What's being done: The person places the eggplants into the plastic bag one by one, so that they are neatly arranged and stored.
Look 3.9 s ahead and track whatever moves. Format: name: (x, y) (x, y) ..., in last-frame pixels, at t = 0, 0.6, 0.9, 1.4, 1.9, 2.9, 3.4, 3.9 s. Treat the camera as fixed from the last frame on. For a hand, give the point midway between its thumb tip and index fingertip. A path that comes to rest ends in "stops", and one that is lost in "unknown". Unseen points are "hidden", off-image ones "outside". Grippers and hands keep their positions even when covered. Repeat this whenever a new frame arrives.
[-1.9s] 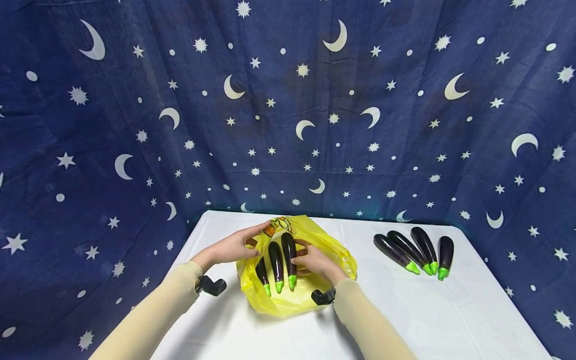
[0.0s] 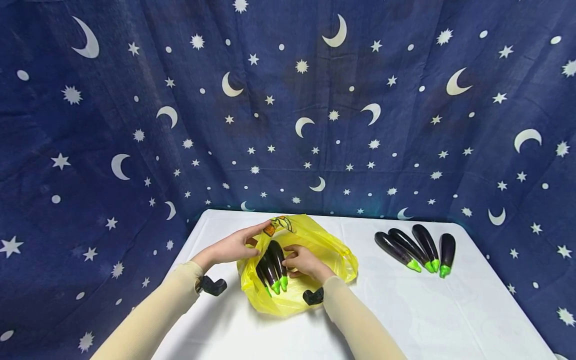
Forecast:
right hand: (284, 258) (287, 261) (294, 262) (317, 262) (335, 257) (392, 247) (419, 248) (447, 243)

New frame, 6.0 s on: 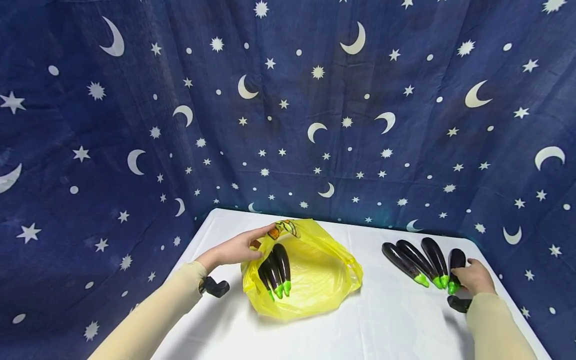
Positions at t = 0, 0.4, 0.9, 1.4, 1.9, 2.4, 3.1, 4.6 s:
dark purple eggplant with green stem: hidden hidden (459, 270) (462, 258) (442, 246) (419, 245) (391, 244) (331, 258)

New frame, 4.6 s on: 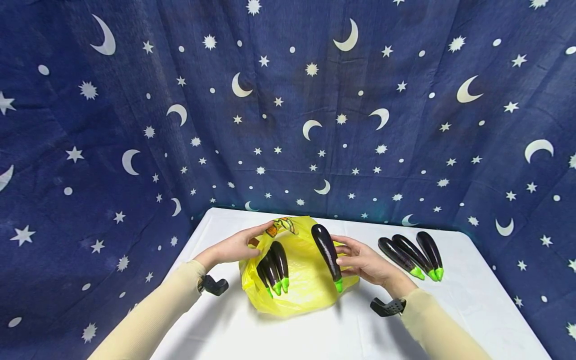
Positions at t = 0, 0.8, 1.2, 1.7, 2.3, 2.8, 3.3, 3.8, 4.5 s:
dark purple eggplant with green stem: (328, 254) (298, 265) (293, 259) stops
right hand: (335, 250) (304, 261) (298, 255) (295, 254) (295, 257) (297, 259) (298, 263) (314, 263) (355, 248)

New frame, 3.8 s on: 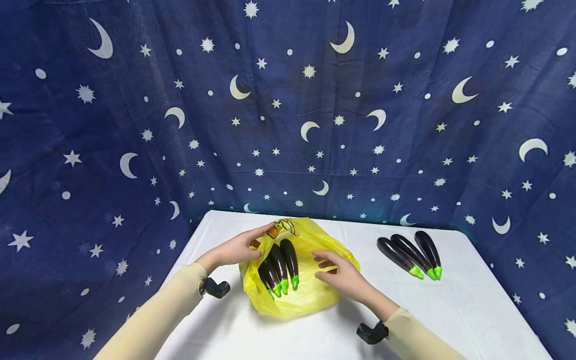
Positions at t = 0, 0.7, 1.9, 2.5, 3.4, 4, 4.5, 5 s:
dark purple eggplant with green stem: (429, 252) (429, 252) (429, 252) (429, 252) (429, 251) (434, 259) (442, 271) (443, 274)
right hand: (314, 264) (355, 248) (433, 244) (445, 251) (446, 262) (455, 273) (461, 285) unknown

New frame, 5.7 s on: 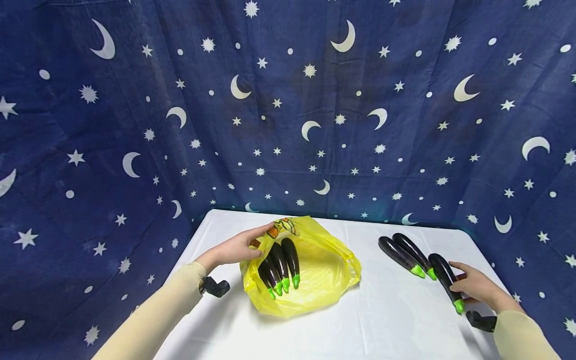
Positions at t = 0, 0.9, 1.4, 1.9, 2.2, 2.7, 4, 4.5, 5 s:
dark purple eggplant with green stem: (445, 278) (446, 277) (448, 265) (422, 253) (409, 250) (384, 247) (323, 269) (305, 269) (301, 264)
right hand: (455, 279) (456, 279) (458, 267) (431, 255) (416, 251) (393, 248) (329, 268) (311, 269) (305, 262)

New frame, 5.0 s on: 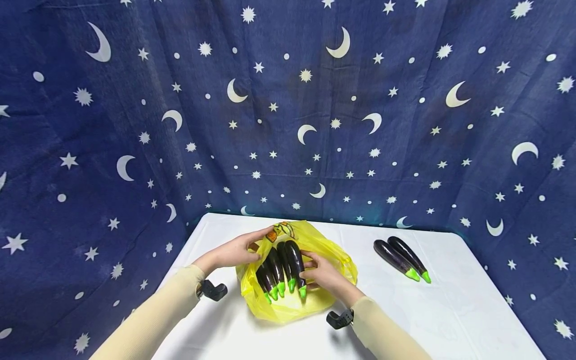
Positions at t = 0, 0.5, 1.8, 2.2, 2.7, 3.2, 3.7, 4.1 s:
right hand: (301, 265) (301, 258) (302, 255) (311, 260) (330, 256) (355, 255) (397, 250) (419, 247)

